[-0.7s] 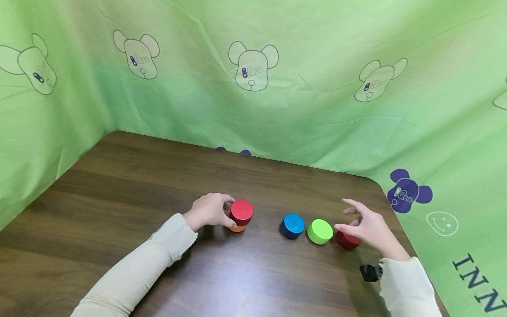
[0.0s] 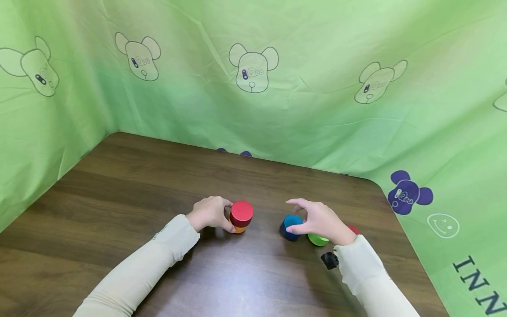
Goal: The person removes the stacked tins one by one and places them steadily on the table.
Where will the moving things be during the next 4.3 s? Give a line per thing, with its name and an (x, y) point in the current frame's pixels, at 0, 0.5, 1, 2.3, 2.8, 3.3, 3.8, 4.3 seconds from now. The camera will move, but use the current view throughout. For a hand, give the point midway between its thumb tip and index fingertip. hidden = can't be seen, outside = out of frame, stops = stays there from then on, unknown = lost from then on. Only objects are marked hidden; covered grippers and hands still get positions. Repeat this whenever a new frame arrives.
red round tin: (242, 212) (242, 212) (243, 212) (243, 212) (250, 211) (266, 212) (283, 214) (307, 217)
right hand: (300, 215) (279, 210) (259, 211) (255, 212) (263, 211) (278, 213) (296, 214) (319, 216)

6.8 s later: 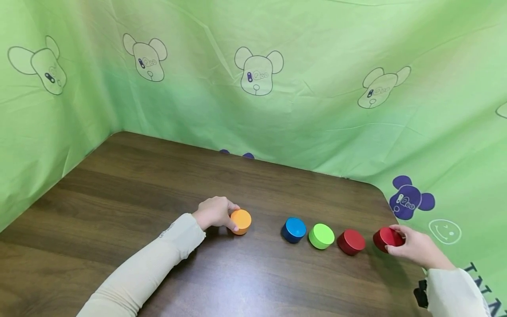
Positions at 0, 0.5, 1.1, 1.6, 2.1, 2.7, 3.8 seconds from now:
red round tin: (388, 240) (383, 246) (380, 247) (379, 247) (379, 246) (378, 246) hidden
orange round tin: (240, 222) (240, 222) (240, 222) (240, 222) (240, 222) (242, 222) (266, 223)
left hand: (253, 220) (252, 220) (253, 219) (252, 220) (252, 219) (255, 220) (278, 221)
right hand: (402, 238) (397, 243) (394, 244) stops

